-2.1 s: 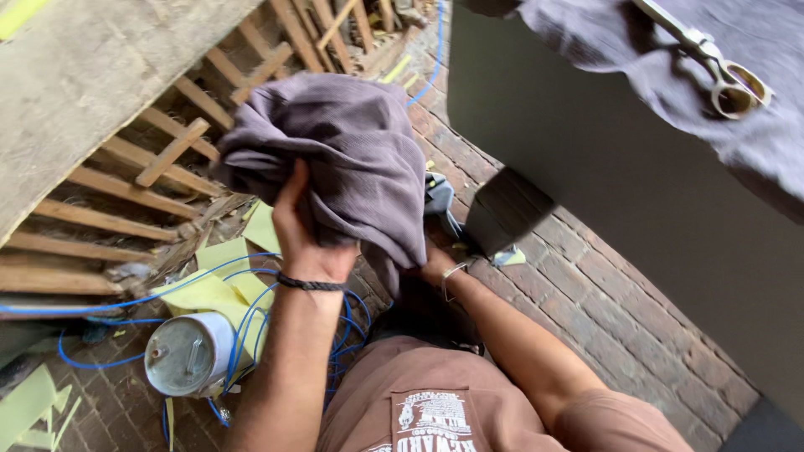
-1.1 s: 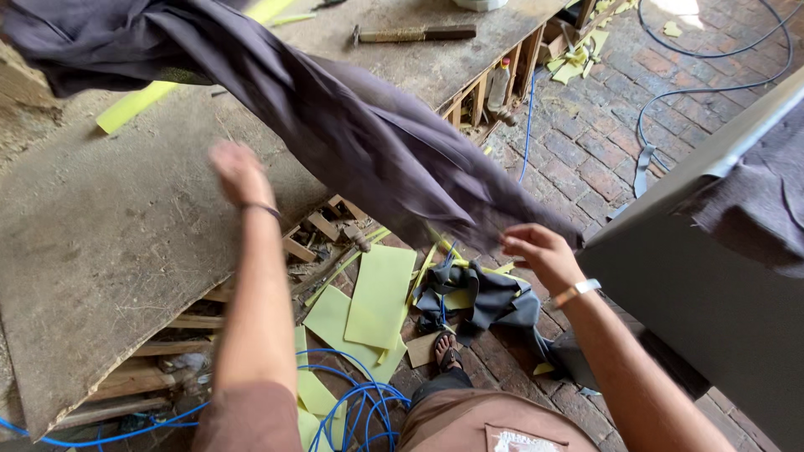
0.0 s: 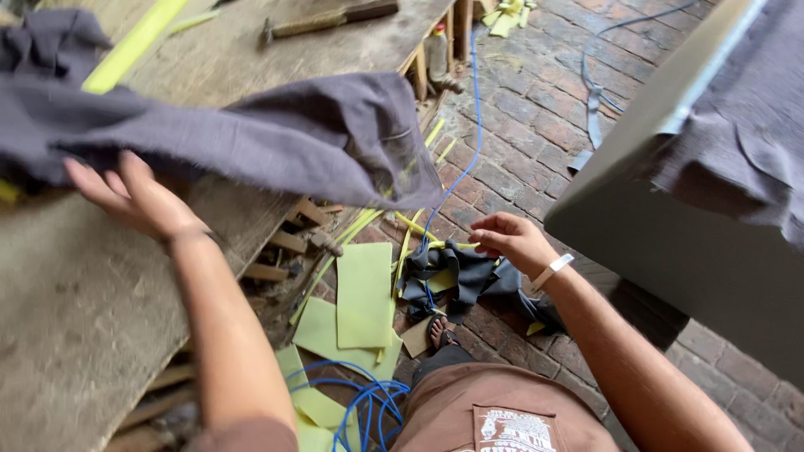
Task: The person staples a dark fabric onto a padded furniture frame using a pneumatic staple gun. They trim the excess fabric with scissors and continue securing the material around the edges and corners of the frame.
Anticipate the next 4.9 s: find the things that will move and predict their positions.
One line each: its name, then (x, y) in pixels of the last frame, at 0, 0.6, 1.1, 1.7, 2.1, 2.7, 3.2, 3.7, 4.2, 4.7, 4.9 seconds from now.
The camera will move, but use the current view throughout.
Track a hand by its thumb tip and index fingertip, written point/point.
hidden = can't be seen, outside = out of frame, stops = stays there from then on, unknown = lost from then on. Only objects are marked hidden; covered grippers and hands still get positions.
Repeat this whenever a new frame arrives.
loose dark purple fabric offcut: (239, 141) (440, 159) (440, 159) hidden hidden hidden hidden hidden hidden hidden hidden
dark purple fabric cover sheet: (747, 132) (747, 132) (747, 132) (747, 132) (747, 132) (747, 132) (747, 132) (747, 132) (747, 132) (747, 132) outside
left hand: (141, 163)/(80, 160) (648, 295)/(656, 286) outside outside outside unknown
right hand: (478, 231)/(472, 227) (767, 381)/(750, 367) outside outside outside outside outside outside outside outside outside

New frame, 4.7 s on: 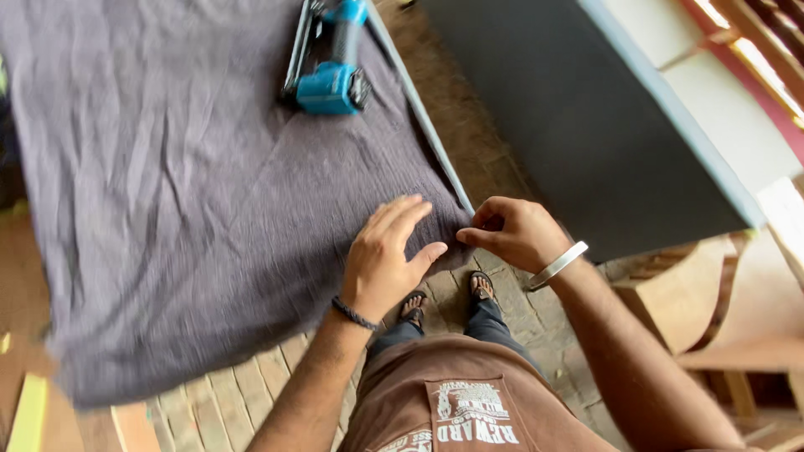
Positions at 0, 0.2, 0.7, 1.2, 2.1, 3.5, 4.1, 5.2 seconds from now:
dark purple fabric cover sheet: (214, 182) (237, 205) (249, 202) (244, 203) (239, 186) (247, 211) (255, 201) (279, 149)
blue pneumatic staple gun: (329, 60) (329, 60) (329, 60) (329, 60) (329, 60) (529, 199) (553, 191) (439, 191)
left hand: (442, 247)/(426, 208) (458, 238)/(430, 195) (440, 194)/(446, 193) (432, 221)/(435, 218) (448, 232)/(453, 226) (451, 250)/(458, 228) (445, 243)/(456, 233) (95, 348)/(63, 362)
right hand: (467, 237)/(481, 232) (459, 225)/(463, 225) (463, 216)/(470, 202) (461, 224)/(454, 210) (433, 93)/(408, 74) (533, 230)/(558, 223) (548, 226)/(556, 221) (435, 236)/(426, 190)

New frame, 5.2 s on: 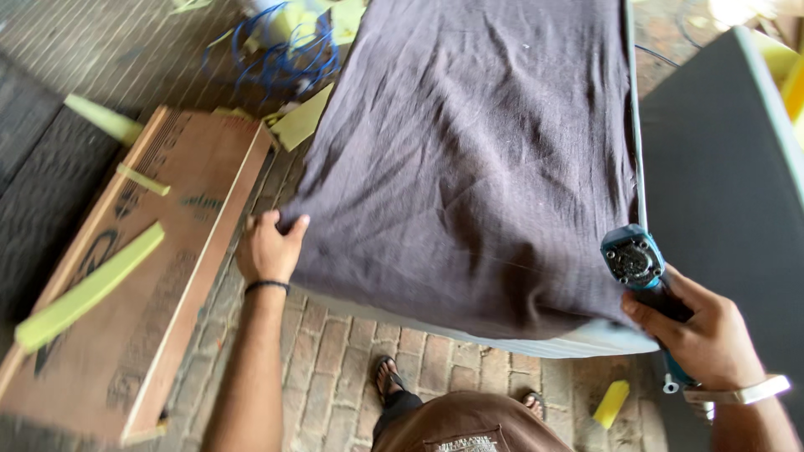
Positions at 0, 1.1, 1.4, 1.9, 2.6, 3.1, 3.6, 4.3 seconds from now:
dark purple fabric cover sheet: (471, 176) (434, 152) (417, 143) (452, 163) (407, 163) (332, 175) (322, 124) (421, 125)
blue pneumatic staple gun: (643, 279) (458, 309) (472, 276) (550, 242) (499, 239) (367, 225) (416, 208) (498, 229)
left hand: (302, 224)/(279, 219) (241, 162)/(246, 161) (227, 155)/(231, 151) (280, 199)/(280, 207) (265, 218)/(269, 228) (262, 232)/(254, 240) (237, 160)/(241, 157) (267, 204)/(262, 216)
right hand: (627, 311)/(638, 270) (478, 354)/(486, 291) (482, 322)/(498, 264) (553, 290)/(586, 251) (518, 281)/(532, 246) (398, 272)/(414, 238) (442, 256)/(470, 219) (505, 263)/(532, 235)

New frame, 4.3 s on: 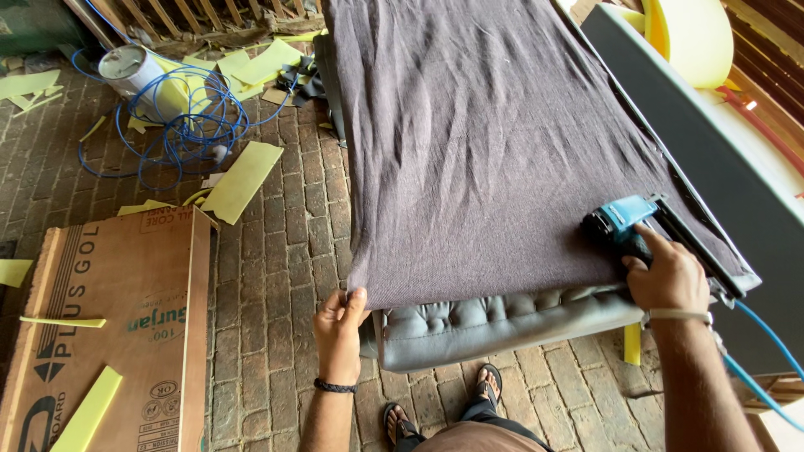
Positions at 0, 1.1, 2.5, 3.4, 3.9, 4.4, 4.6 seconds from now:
dark purple fabric cover sheet: (509, 157) (497, 201) (453, 253) (499, 243) (489, 252) (480, 255) (491, 243)
blue pneumatic staple gun: (638, 230) (626, 263) (626, 263) (585, 264) (488, 343) (476, 351) (568, 358)
left hand: (358, 294)/(359, 309) (419, 302)/(416, 309) (448, 331)/(453, 320) (444, 343)/(449, 337) (420, 354)/(436, 353) (404, 340)/(418, 349) (404, 334)/(422, 337)
right hand: (624, 258)/(640, 223) (448, 320)/(431, 301) (473, 324)/(469, 325) (595, 307)/(623, 264) (509, 382)/(527, 378) (496, 393)/(512, 393) (565, 401)/(571, 385)

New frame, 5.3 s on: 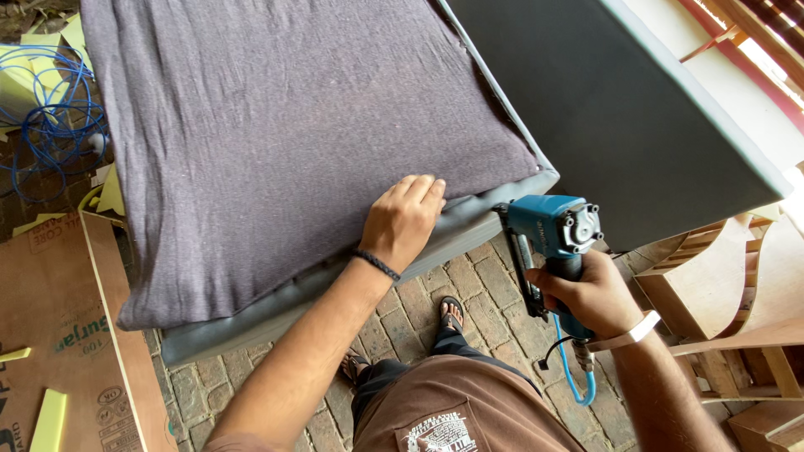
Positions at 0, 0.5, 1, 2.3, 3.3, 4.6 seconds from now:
dark purple fabric cover sheet: (295, 144) (302, 140) (273, 162) (273, 162) (273, 162) (236, 124)
blue pneumatic staple gun: (553, 249) (590, 195) (530, 195) (395, 245) (296, 277) (374, 187)
left hand: (439, 198)/(437, 187) (461, 221)/(452, 199) (442, 232)/(439, 193) (336, 300)/(302, 245) (185, 304)/(182, 274) (168, 298)/(172, 309)
right hand: (534, 280)/(542, 280) (571, 235)/(583, 238) (526, 229)/(540, 235) (381, 290)/(403, 288) (292, 324)/(314, 315) (361, 221)/(346, 186)

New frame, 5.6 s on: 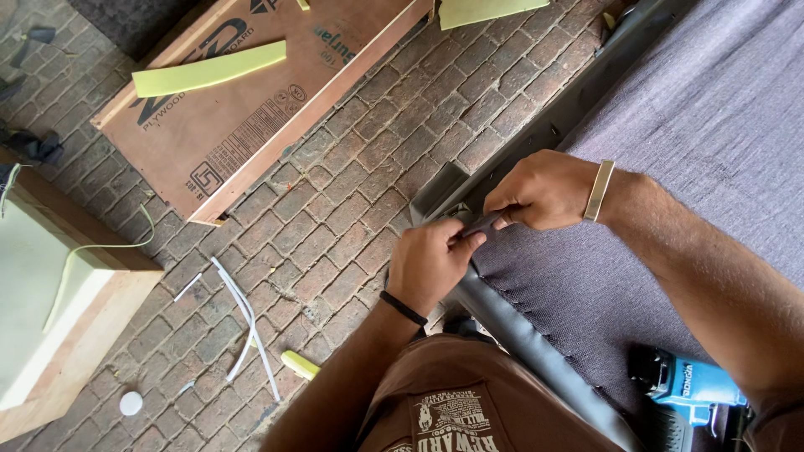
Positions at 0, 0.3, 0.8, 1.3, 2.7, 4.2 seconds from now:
dark purple fabric cover sheet: (678, 188) (683, 170) (667, 172) (657, 165) (610, 238) (589, 235)
blue pneumatic staple gun: (688, 392) (688, 392) (688, 392) (688, 392) (692, 398) (482, 228)
left hand: (490, 240)/(469, 239) (485, 230)/(472, 221) (486, 232)/(460, 231) (478, 222)/(454, 229) (438, 216)/(451, 180) (393, 239)/(418, 198)
right hand: (497, 226)/(488, 223) (490, 225)/(479, 211) (487, 209)/(483, 207) (476, 211)/(473, 204) (630, 405)/(700, 423) (464, 257)/(485, 274)

